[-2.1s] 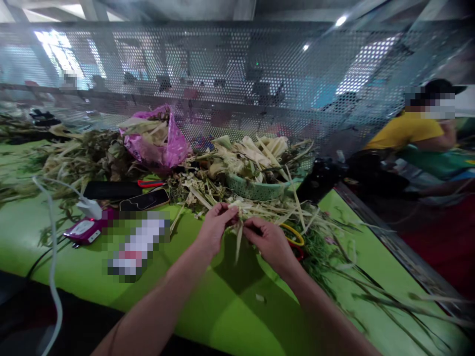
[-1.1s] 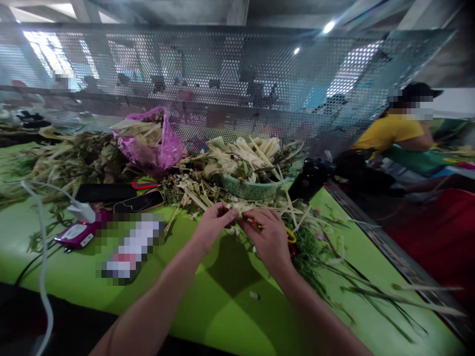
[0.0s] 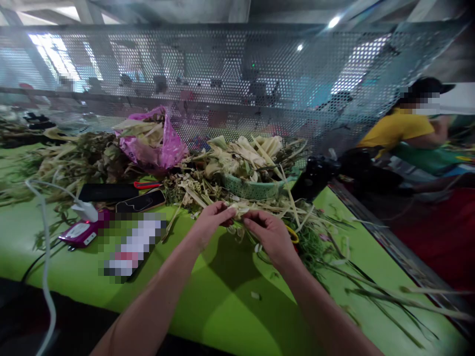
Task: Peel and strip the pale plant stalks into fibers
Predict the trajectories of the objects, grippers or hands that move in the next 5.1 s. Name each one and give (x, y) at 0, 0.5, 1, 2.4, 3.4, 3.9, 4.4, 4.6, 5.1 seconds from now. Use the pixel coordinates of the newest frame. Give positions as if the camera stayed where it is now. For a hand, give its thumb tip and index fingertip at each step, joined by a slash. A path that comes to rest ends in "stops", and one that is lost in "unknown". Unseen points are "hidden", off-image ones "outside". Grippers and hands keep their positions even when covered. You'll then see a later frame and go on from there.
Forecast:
pale frayed stalk piece: (239, 212) (240, 215) (236, 209) (242, 213) (238, 216) (195, 182) (184, 182) hidden hidden
left hand: (236, 208)/(234, 213) (243, 214)/(232, 216) (229, 202)/(226, 207) (247, 219)/(246, 215) (244, 220)/(244, 215) (204, 178)/(201, 181) (188, 185)/(180, 172) (206, 197)/(201, 182) (208, 199)/(208, 184)
right hand: (243, 219)/(242, 218) (241, 219)/(245, 227) (247, 215)/(243, 218) (248, 216)/(247, 213) (245, 216)/(246, 215) (253, 209)/(251, 208) (261, 207)/(259, 204) (263, 206)/(264, 202) (258, 228)/(260, 225)

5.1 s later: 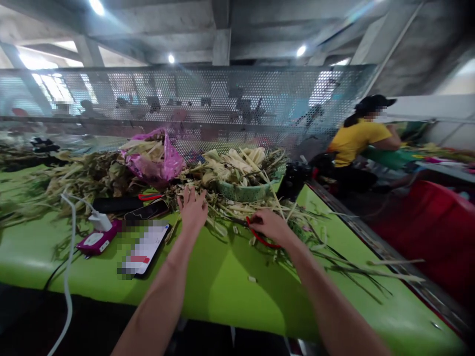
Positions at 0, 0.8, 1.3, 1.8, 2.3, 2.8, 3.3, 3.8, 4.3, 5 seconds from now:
pale tapered husk strip: hidden hidden hidden hidden hidden (236, 208) (241, 214) (246, 204) (244, 203) (241, 202)
red-handled scissors: (258, 232) (275, 227) (279, 217) (284, 217) (289, 231) stops
left hand: (207, 204)/(206, 191) (215, 216)/(216, 208) (215, 216)/(216, 209) (217, 216)/(216, 209) (220, 212)/(219, 208) (228, 212)/(229, 201) (238, 219)/(236, 222) (240, 215)/(236, 215) (240, 218)/(237, 218) (239, 211)/(235, 215)
right hand: (251, 225)/(253, 224) (270, 222)/(272, 219) (275, 220)/(275, 215) (279, 216)/(278, 213) (266, 207)/(260, 204) (249, 209)/(247, 211) (250, 206)/(247, 205) (240, 208)/(244, 211) stops

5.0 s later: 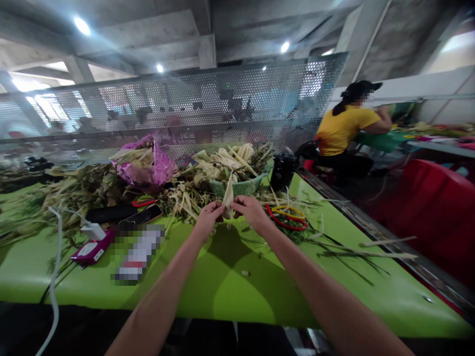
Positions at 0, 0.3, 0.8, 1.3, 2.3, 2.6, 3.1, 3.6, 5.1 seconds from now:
pale tapered husk strip: (229, 198) (228, 197) (221, 198) (226, 205) (224, 209) (226, 208) (227, 209) (227, 210) (211, 208)
left hand: (227, 206)/(225, 211) (229, 210)/(224, 210) (227, 210)/(223, 210) (225, 212)/(226, 210) (224, 208)/(221, 209) (225, 209)/(223, 209) (226, 209)/(224, 209) (226, 209)/(226, 208) (207, 198)/(206, 198)
right hand: (229, 204)/(231, 208) (230, 203)/(233, 207) (229, 205)/(232, 204) (230, 207)/(226, 202) (227, 206)/(228, 208) (229, 206)/(229, 207) (232, 206)/(231, 209) (232, 206)/(232, 208) (291, 179)/(293, 175)

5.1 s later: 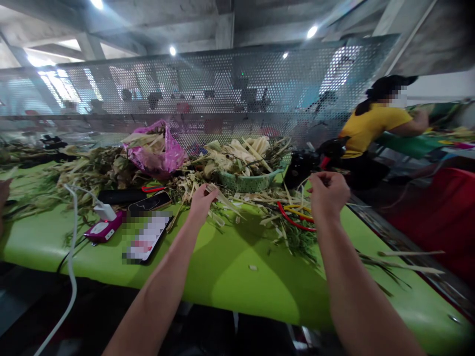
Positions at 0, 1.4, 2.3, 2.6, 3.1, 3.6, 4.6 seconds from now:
pale tapered husk strip: (223, 200) (238, 216) stops
left hand: (219, 190)/(217, 189) (240, 201)/(234, 200) (236, 196)/(236, 201) (238, 198)/(235, 201) (235, 200)/(235, 202) (240, 200)/(237, 202) (236, 202)/(233, 203)
right hand: (312, 177)/(314, 173) (241, 199)/(241, 197) (241, 202)/(239, 199) (239, 200)/(239, 197) (239, 198)/(241, 200) (240, 199)/(243, 201) (240, 201)/(238, 201)

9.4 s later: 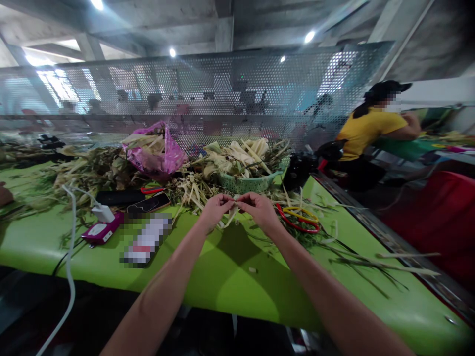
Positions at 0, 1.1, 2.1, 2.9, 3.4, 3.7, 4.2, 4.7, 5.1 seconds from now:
pale tapered husk strip: (232, 211) (234, 207) (234, 205) (235, 202) (234, 204) (232, 206) (226, 196) (220, 191) (224, 190)
red-handled scissors: (291, 222) (291, 222) (291, 222) (291, 222) (291, 222) (291, 222) (284, 215) (286, 212) (269, 229)
left hand: (237, 202)/(234, 201) (237, 205)/(233, 200) (237, 203)/(234, 200) (236, 205)/(234, 200) (238, 205)/(234, 204) (238, 211)/(234, 211) (228, 195)/(226, 197) (223, 191)/(221, 193) (223, 192)/(221, 193)
right hand: (237, 203)/(238, 202) (237, 205)/(239, 203) (237, 205)/(239, 203) (237, 204)/(239, 202) (240, 204)/(236, 204) (237, 209)/(232, 207) (294, 218)/(288, 212) (288, 215)/(283, 203) (262, 226)/(259, 208)

